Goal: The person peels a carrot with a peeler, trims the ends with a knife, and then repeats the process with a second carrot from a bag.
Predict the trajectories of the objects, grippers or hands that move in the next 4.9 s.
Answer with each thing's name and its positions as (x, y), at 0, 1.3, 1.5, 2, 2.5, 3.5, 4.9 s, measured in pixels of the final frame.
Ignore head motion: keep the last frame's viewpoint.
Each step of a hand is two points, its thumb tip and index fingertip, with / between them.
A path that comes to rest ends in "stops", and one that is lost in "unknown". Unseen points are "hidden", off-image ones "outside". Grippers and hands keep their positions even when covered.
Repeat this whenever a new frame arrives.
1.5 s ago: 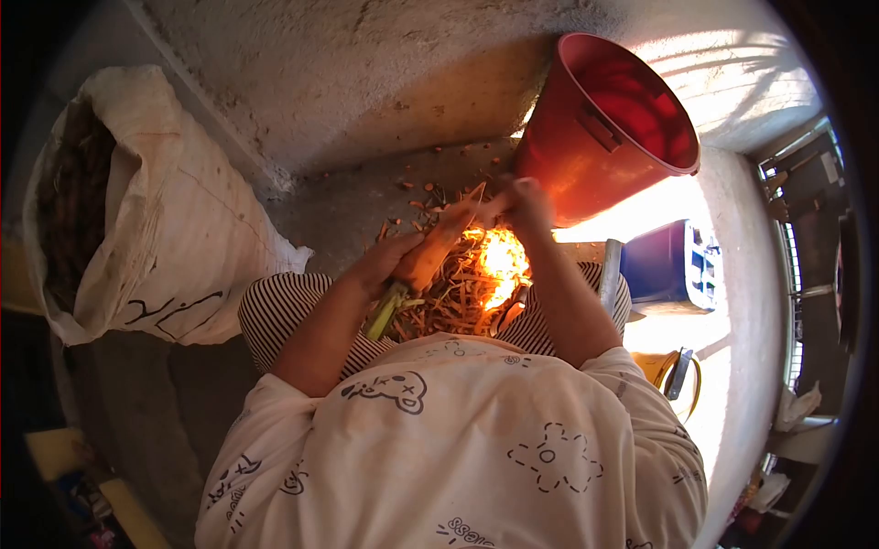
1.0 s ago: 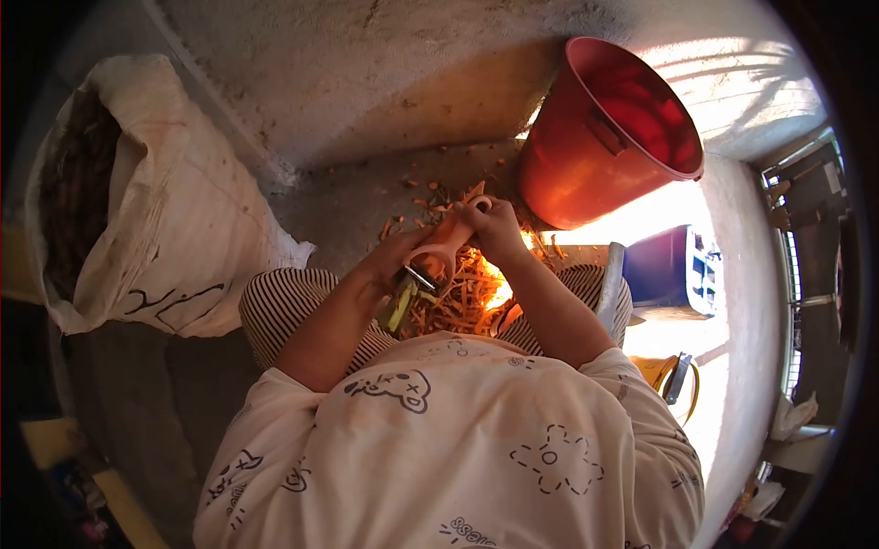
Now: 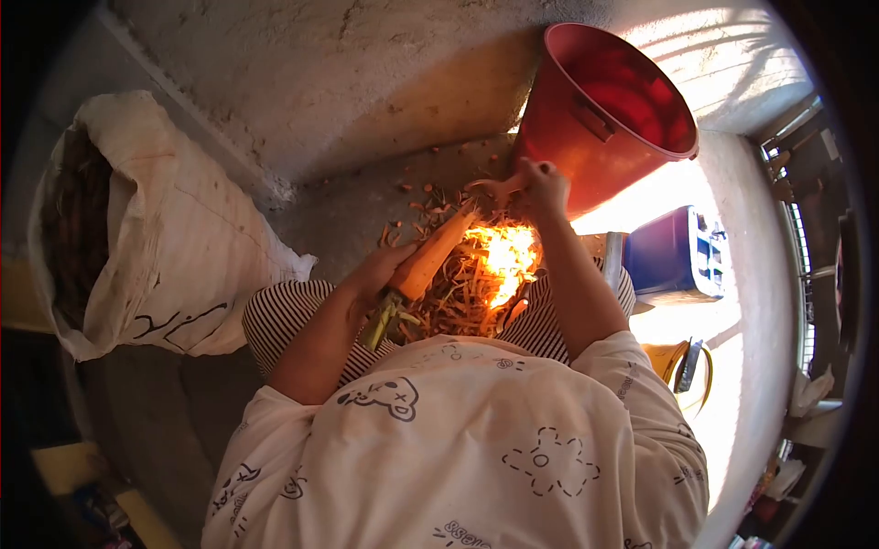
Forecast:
long tapered carrot: (431, 254) (425, 266) (423, 268) (429, 258) (433, 246) (422, 236) (471, 264)
pink Y-shaped peeler: (507, 187) (531, 183) (492, 213) (473, 213) (438, 245) (536, 174) hidden
large black-handled knife: (613, 269) (613, 269) (613, 269) (613, 269) (613, 269) (613, 269) (518, 217)
left hand: (416, 248)/(430, 256) (402, 285)/(423, 274) (404, 284)/(427, 273) (420, 294)/(425, 257) (415, 240)/(430, 249) (405, 242)/(427, 251) (444, 292)/(447, 264)
right hand: (521, 164)/(521, 171) (547, 158)/(547, 171) (522, 167)/(524, 180) (496, 176)/(501, 188) (445, 202)/(456, 216) (556, 160)/(557, 169) (515, 247)/(521, 251)

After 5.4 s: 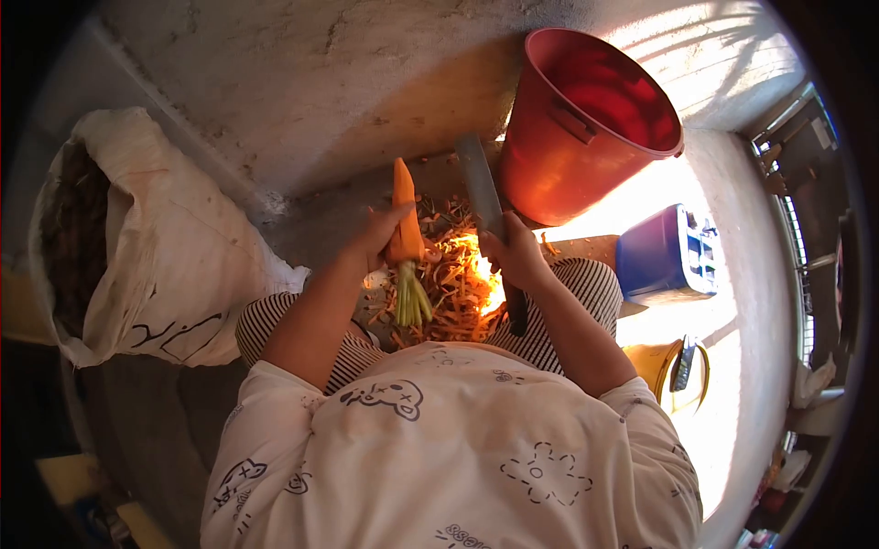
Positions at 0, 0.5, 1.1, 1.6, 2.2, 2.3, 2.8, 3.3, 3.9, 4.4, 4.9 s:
long tapered carrot: (405, 213) (414, 212) (413, 224) (437, 221) (433, 247) (434, 248) (430, 251) (424, 228) (429, 233) (422, 242) (584, 54)
pink Y-shaped peeler: hidden hidden (381, 254) (373, 200) hidden hidden hidden (413, 209) (420, 217) (388, 210) (350, 202)
large black-handled knife: (490, 217) (419, 208) (404, 226) (481, 187) (440, 200) (435, 200) (429, 197) (453, 205) (455, 233) (465, 254) (617, 142)
left hand: (415, 209)/(420, 221) (416, 194)/(433, 209) (414, 204)/(430, 216) (422, 232)/(404, 209) (434, 275)/(444, 223) (429, 279)/(440, 231) (421, 287)/(432, 261) (410, 239)/(414, 215) (409, 246)/(402, 237) (424, 275)/(418, 214) (379, 211)/(369, 222)
right hand: (481, 236)/(490, 230) (438, 244)/(462, 229) (437, 272)/(444, 230) (466, 219)/(471, 216) (451, 248)/(460, 234) (452, 249)/(459, 234) (452, 246)/(455, 232) (445, 217)/(458, 226) (456, 217)/(454, 247) (446, 229)/(449, 227) (605, 109)/(605, 121)

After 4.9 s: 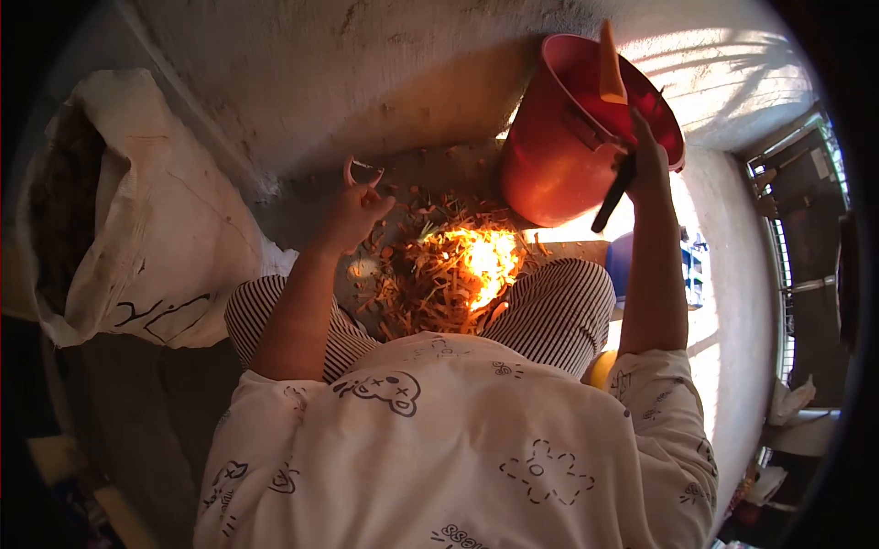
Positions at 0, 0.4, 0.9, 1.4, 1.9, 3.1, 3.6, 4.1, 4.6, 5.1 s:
pink Y-shaped peeler: (360, 185) (374, 198) (447, 239) (553, 226) (538, 231) (443, 189) (501, 155) (506, 172) (490, 188) (423, 220)
large black-handled knife: (633, 154) (602, 294) (600, 280) stops
thick carrot with green stalks: hidden hidden hidden hidden hidden (416, 219) (400, 214) (410, 223) (415, 236) (409, 242)
left hand: (389, 197)/(377, 208) (396, 213)/(394, 213) (424, 277)/(449, 229) (90, 182)/(81, 176) (80, 186)/(73, 180) (398, 192)/(428, 204) (381, 197)/(410, 209) (394, 205)/(417, 216) (400, 210)/(425, 219) (405, 219)/(424, 234)
right hand: (624, 120)/(621, 131) (579, 315)/(613, 306) (454, 277)/(451, 272) (539, 259)/(540, 262) (530, 262)/(529, 266) (467, 160)/(468, 160) (515, 136)/(519, 137) (513, 146)/(519, 149) (500, 167)/(505, 169) (448, 185)/(444, 185)

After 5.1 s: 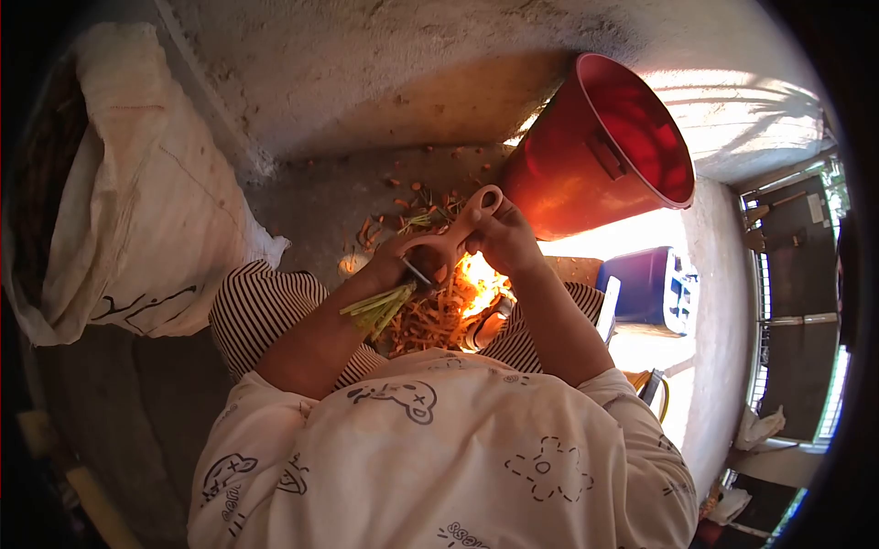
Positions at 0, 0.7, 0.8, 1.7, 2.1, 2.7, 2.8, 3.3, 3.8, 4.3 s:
pink Y-shaped peeler: (452, 239) (449, 240) (453, 234) (503, 205) (507, 213) (481, 226) (455, 246) (501, 211) (524, 224) (476, 221)
right hand: (484, 206)/(479, 204) (475, 213)/(471, 213) (488, 204)/(485, 205) (530, 191)/(527, 193) (522, 191)/(527, 193) (512, 202)/(509, 200) (478, 212)/(476, 210) (527, 192)/(526, 194) (530, 198)/(536, 203) (497, 198)/(498, 201)

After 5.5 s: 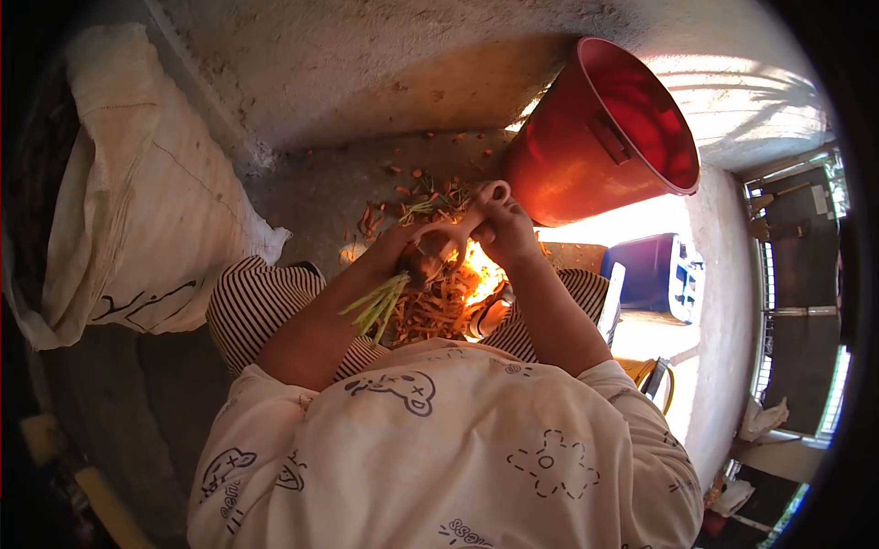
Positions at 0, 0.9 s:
pink Y-shaped peeler: (460, 229) (483, 213)
right hand: (487, 195)/(487, 194) (507, 189)/(509, 191)

